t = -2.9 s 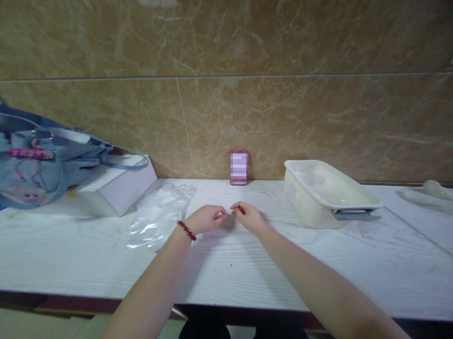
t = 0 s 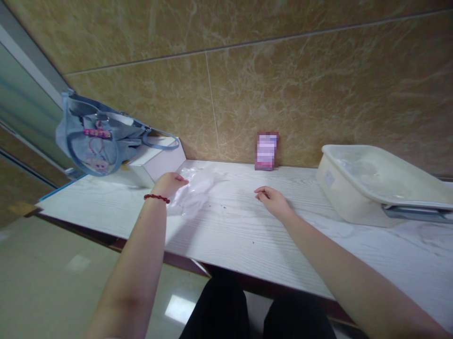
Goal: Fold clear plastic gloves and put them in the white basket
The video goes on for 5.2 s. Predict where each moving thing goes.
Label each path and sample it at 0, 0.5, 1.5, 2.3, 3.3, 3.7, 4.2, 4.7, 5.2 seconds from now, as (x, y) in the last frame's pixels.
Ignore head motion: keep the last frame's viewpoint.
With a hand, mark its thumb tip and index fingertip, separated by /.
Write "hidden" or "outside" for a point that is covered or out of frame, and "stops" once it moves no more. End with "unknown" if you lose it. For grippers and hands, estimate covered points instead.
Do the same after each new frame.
clear plastic glove: (190, 188) (189, 191) (188, 173) (247, 199) (252, 197) (252, 200) (251, 204) (256, 197) (263, 196)
left hand: (188, 183)/(183, 185) (185, 191)/(181, 196) (173, 161)/(172, 168) (259, 197)/(257, 206) (262, 220)/(262, 217) (257, 228)/(258, 228) (257, 236)/(258, 236) (288, 235)/(292, 228) (297, 248)/(300, 231)

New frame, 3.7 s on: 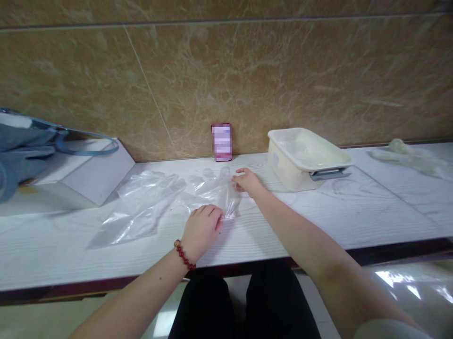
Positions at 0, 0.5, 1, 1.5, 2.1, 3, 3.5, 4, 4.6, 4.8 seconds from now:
clear plastic glove: (214, 193) (214, 196) (218, 189) (224, 186) (227, 185) (228, 177) (222, 185) (222, 187) (214, 191) (216, 191)
clear plastic glove: hidden hidden hidden hidden (221, 193) (188, 178) (107, 184) (100, 198) (92, 216) (92, 216)
left hand: (221, 219)/(222, 218) (222, 226)/(222, 225) (248, 216)/(251, 209) (256, 225)/(258, 210) (238, 207)/(239, 208) (176, 179)/(171, 181) (96, 184)/(92, 190) unknown
right hand: (233, 178)/(236, 172) (238, 178)/(236, 176) (241, 174)/(241, 174) (248, 172)/(248, 174) (243, 169)/(248, 171) (246, 168)/(251, 172) (247, 170)/(251, 173) (248, 173)/(255, 163) (225, 191)/(225, 179) (225, 190)/(225, 177)

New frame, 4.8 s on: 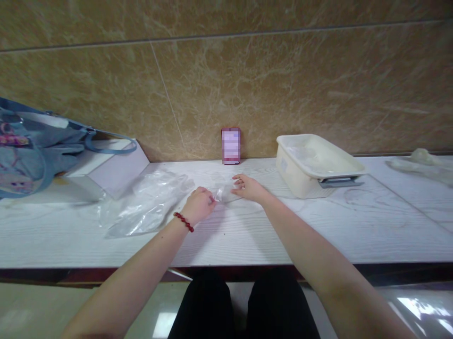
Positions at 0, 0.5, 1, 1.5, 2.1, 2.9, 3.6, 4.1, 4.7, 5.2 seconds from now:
clear plastic glove: (223, 193) (225, 174) (228, 160) (232, 194) (237, 183) (236, 186) (234, 188) (237, 186) stops
left hand: (216, 202)/(214, 201) (212, 164)/(210, 166) (213, 147)/(213, 148) (220, 222)/(221, 222) (231, 188)/(230, 185) (228, 174)/(225, 172) (224, 170)/(225, 162) (236, 187)/(237, 184) (239, 187)/(241, 186) (238, 185)/(235, 180)
right hand: (232, 192)/(233, 180) (237, 160)/(239, 158) (245, 151)/(247, 150) (252, 213)/(248, 212) (249, 186)/(245, 176) (250, 184)/(245, 179) (250, 184)/(244, 179) (248, 179)/(247, 179) stops

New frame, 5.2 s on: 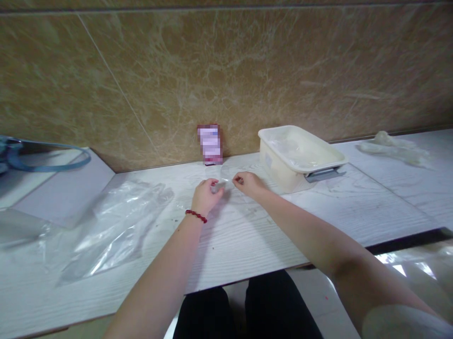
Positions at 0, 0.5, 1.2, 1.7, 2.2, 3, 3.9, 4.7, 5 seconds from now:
clear plastic glove: (223, 190) (225, 190) (225, 193) (225, 194) (225, 195) (215, 201) stops
left hand: (223, 189)/(219, 183) (221, 190)/(224, 189) (230, 200)/(226, 190) (234, 202)/(227, 189) (228, 202)/(223, 190) (185, 193)/(184, 190) (185, 196)/(181, 199) (190, 193)/(181, 187) (199, 190)/(191, 186)
right hand: (234, 182)/(233, 182) (236, 184)/(233, 184) (239, 183)/(234, 184) (236, 191)/(228, 181) (234, 191)/(231, 179) unknown

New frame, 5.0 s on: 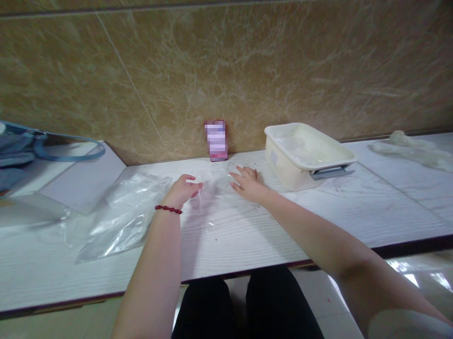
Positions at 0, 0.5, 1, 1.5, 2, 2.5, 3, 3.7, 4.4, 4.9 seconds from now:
clear plastic glove: (218, 194) (214, 198) (216, 199) (214, 197) (213, 194) (214, 191) (212, 191) (213, 190) (226, 193) (226, 211)
left hand: (205, 184)/(197, 179) (203, 178)/(208, 190) (210, 199)/(214, 197) (204, 211)/(205, 196) (193, 184)/(191, 183) (205, 176)/(198, 175) (201, 172)/(195, 168) (198, 169)/(195, 165) (208, 229)/(212, 227) (203, 250)/(209, 234)
right hand: (232, 185)/(230, 175) (222, 200)/(214, 187) (219, 207)/(212, 197) (224, 203)/(217, 197) stops

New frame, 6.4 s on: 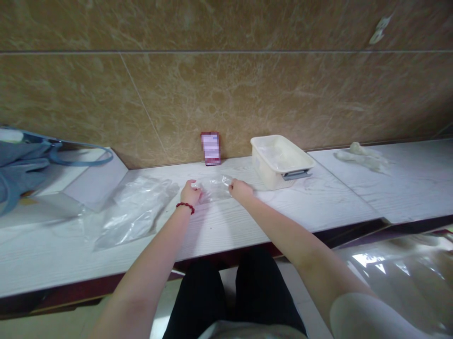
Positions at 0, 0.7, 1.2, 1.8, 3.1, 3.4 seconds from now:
left hand: (201, 190)/(197, 183) (194, 182)/(189, 178) (198, 181)/(195, 175) (219, 193)/(217, 183) (214, 176)/(221, 174) (212, 184)/(220, 180)
right hand: (231, 186)/(233, 187) (232, 183)/(233, 175) (229, 182)/(230, 175) (226, 193)/(224, 184) (234, 184)/(231, 177) (231, 188)/(228, 185)

